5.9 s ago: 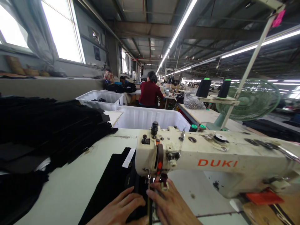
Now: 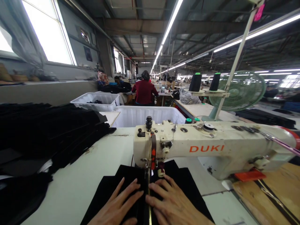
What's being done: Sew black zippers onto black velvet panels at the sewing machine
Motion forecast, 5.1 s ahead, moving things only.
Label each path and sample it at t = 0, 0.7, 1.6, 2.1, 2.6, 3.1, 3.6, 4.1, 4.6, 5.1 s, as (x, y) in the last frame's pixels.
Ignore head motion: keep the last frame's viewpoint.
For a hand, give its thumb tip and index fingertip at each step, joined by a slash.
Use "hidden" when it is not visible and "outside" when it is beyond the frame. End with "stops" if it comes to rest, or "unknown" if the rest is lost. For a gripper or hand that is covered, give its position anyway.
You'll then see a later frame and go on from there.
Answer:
black velvet panel with leather trim and white label: (180, 187) (180, 198) (181, 188) (179, 185) (180, 185) (180, 185) (181, 181) (180, 178) (183, 213) (188, 218)
plain black velvet panel: (115, 193) (114, 211) (116, 193) (117, 189) (117, 189) (116, 190) (118, 187) (116, 186) (112, 217) outside
black zipper with gold teeth: (150, 203) (150, 222) (149, 203) (148, 197) (149, 197) (149, 196) (149, 194) (149, 193) (152, 217) (153, 218)
left hand: (134, 213)/(144, 192) (138, 208)/(150, 189) (139, 212)/(151, 192) (138, 206)/(151, 189) (138, 206)/(149, 187) (136, 204)/(148, 187) (133, 200)/(149, 183) (138, 205)/(151, 181) outside/(151, 204) outside
right hand: (152, 212)/(142, 199) outside (153, 215)/(147, 196) (154, 203)/(149, 196) (152, 205)/(149, 187) (155, 200)/(149, 186) (156, 195)/(148, 180) (156, 193)/(148, 178) (158, 213)/(149, 197) outside

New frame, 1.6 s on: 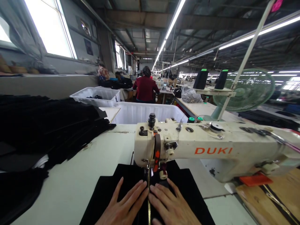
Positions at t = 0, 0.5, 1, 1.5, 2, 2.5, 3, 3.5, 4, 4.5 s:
black velvet panel with leather trim and white label: (183, 189) (181, 186) (182, 186) (182, 186) (183, 182) (182, 179) (186, 217) (191, 223) (190, 215) (190, 220)
plain black velvet panel: (115, 193) (115, 189) (116, 188) (115, 189) (116, 185) (115, 185) (110, 219) outside (106, 224) outside
black zipper with gold teeth: (149, 203) (148, 198) (149, 197) (149, 196) (149, 195) (149, 193) (152, 220) (153, 221) (152, 214) (151, 220)
left hand: (139, 213)/(152, 193) (138, 206)/(151, 189) (137, 206)/(150, 187) (135, 203)/(148, 186) (133, 199)/(149, 183) (138, 205)/(151, 181) outside/(151, 206) outside outside outside
right hand: (152, 216)/(147, 196) (154, 204)/(149, 196) (153, 206)/(149, 187) (155, 201)/(149, 185) (157, 196)/(148, 179) (157, 192)/(148, 178) (158, 216)/(149, 198) outside outside outside

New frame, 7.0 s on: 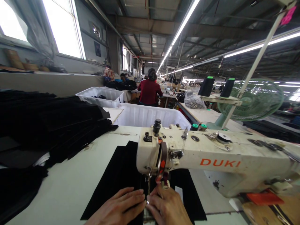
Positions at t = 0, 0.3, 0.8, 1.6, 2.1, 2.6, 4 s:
black velvet panel with leather trim and white label: (184, 191) (182, 184) (182, 183) (181, 185) (181, 185) (182, 182) (182, 180)
plain black velvet panel: (119, 178) (120, 171) (120, 169) (122, 168) (121, 170) (120, 169) (121, 165)
black zipper with gold teeth: (149, 184) (148, 178) (148, 182) (148, 180) stops
left hand: (141, 224)/(153, 203) (137, 212)/(149, 190) (139, 195)/(148, 191) (142, 201)/(153, 190) (141, 201)/(153, 189) (139, 197)/(155, 191) (132, 194)/(151, 185)
right hand: (150, 202)/(149, 204) (151, 192)/(148, 192) (152, 189)/(148, 189) (155, 191)/(150, 178) (153, 177)/(151, 169) (152, 190)/(148, 188) (152, 183)/(151, 184)

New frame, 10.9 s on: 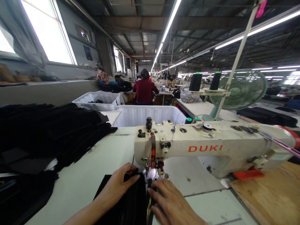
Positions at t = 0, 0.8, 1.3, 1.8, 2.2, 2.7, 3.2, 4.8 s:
black zipper with gold teeth: (150, 206) (152, 204) (151, 202) (151, 192) (151, 192) (151, 191) (151, 194) (155, 224)
black velvet panel with leather trim and white label: (123, 200) (123, 195) (122, 196) (122, 188) (122, 186) (122, 185) (120, 189) outside
left hand: (137, 176)/(137, 174) (144, 205)/(150, 184) (140, 207)/(149, 186) (141, 196)/(149, 177) (142, 195)/(150, 176) (142, 196)/(150, 177) (144, 194)/(150, 177) outside
right hand: (151, 211)/(147, 193) (153, 212)/(147, 194) (154, 198)/(148, 185) (150, 186)/(147, 174) (153, 184)/(147, 178) (152, 183)/(146, 179) (156, 183)/(147, 176) outside

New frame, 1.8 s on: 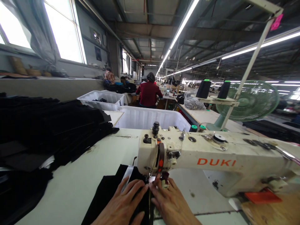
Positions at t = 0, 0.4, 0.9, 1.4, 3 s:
black zipper with gold teeth: (150, 205) (151, 204) (151, 203) (150, 207) outside
black velvet panel with leather trim and white label: (120, 197) (119, 195) (119, 193) (117, 198) outside
left hand: (140, 209)/(150, 187) (141, 207)/(151, 186) (140, 208)/(151, 187) (143, 206)/(151, 187) outside
right hand: (150, 197)/(148, 182) (153, 195)/(147, 187) (153, 194)/(146, 188) (157, 194)/(147, 185) outside

